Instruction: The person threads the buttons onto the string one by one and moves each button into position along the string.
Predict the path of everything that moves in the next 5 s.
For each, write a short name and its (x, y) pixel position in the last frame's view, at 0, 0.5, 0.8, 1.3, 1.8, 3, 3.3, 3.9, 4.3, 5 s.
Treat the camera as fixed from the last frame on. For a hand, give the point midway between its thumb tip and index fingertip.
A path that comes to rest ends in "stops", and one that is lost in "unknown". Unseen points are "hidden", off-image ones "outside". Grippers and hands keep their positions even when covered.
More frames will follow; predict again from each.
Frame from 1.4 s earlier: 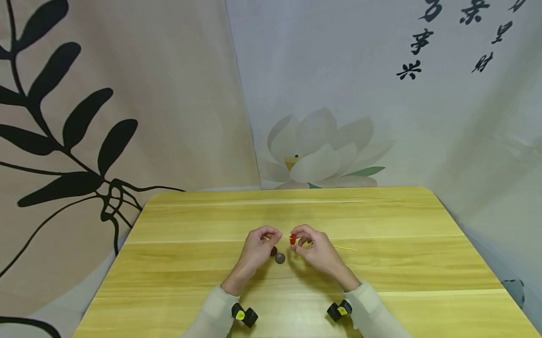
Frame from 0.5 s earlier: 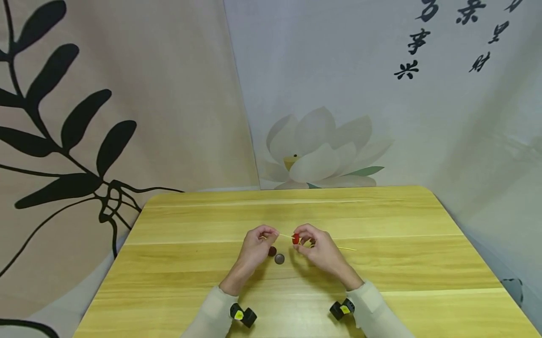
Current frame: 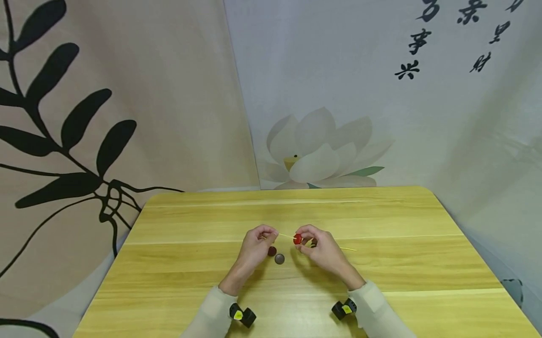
bright red button: (297, 239) (299, 240) (299, 239) (300, 239) (301, 239) (307, 241) (307, 243) (309, 248) stops
right hand: (291, 241) (292, 241) (292, 242) (293, 240) (295, 241) (300, 243) (301, 246) (303, 249) stops

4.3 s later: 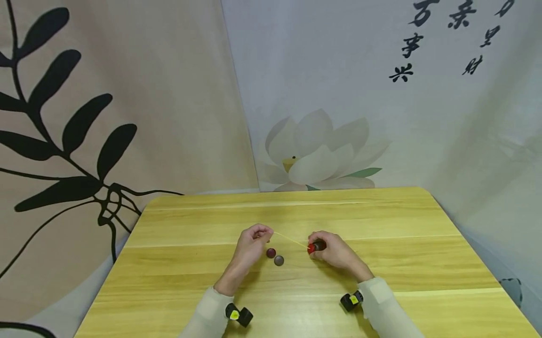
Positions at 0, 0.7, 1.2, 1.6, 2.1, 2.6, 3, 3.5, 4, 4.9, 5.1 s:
left hand: (267, 231) (268, 232) (269, 233) (268, 233) (268, 234) (272, 235) (275, 236) stops
right hand: (305, 250) (305, 249) (305, 249) (304, 249) (299, 245) (287, 236) (283, 235) (281, 237) stops

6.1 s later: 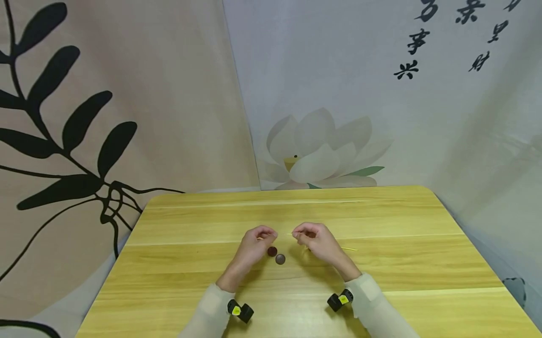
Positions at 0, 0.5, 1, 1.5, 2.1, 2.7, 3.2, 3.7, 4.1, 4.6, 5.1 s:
dark maroon button: (272, 252) (272, 252) (272, 252) (272, 252) (273, 251) (273, 251) (273, 255) (272, 254) (272, 252) (273, 247) (274, 238)
yellow string: (306, 248) (308, 248) (310, 249) (315, 248) (319, 247) (319, 248) (319, 247) (319, 246) (316, 243) (313, 241) (310, 242)
left hand: (271, 234) (270, 238) (268, 243) (267, 246) (269, 248) (268, 250) (265, 253) (265, 254) (265, 251) (265, 246) (266, 238)
right hand: (289, 235) (295, 234) (298, 233) (302, 232) (307, 230) (307, 229) (306, 229) (304, 227) (302, 224) stops

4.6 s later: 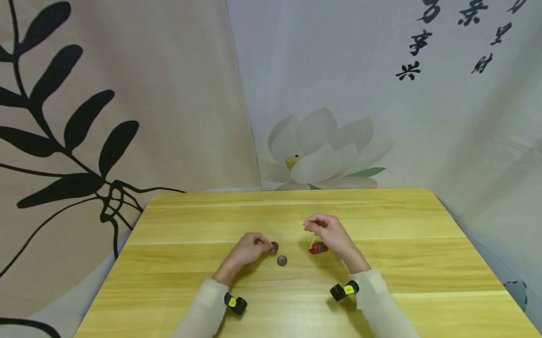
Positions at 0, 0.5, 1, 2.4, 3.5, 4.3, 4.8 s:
dark maroon button: (274, 247) (274, 238) (277, 234) (282, 233) stops
left hand: (266, 246) (267, 238) (269, 235) (274, 235) stops
right hand: (300, 224) (299, 225) (295, 228) (286, 236) stops

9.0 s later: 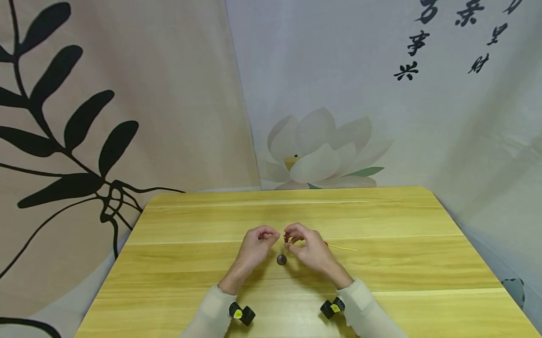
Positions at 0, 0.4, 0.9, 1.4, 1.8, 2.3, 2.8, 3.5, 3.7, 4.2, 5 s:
dark maroon button: (286, 238) (287, 238) (288, 238) (291, 238) (293, 238) (294, 237) (297, 237) (302, 241) (304, 243) stops
right hand: (279, 239) (280, 239) (282, 240) (283, 240) (285, 239) (288, 238) (290, 239) (296, 243) (298, 244) (300, 245) (302, 248)

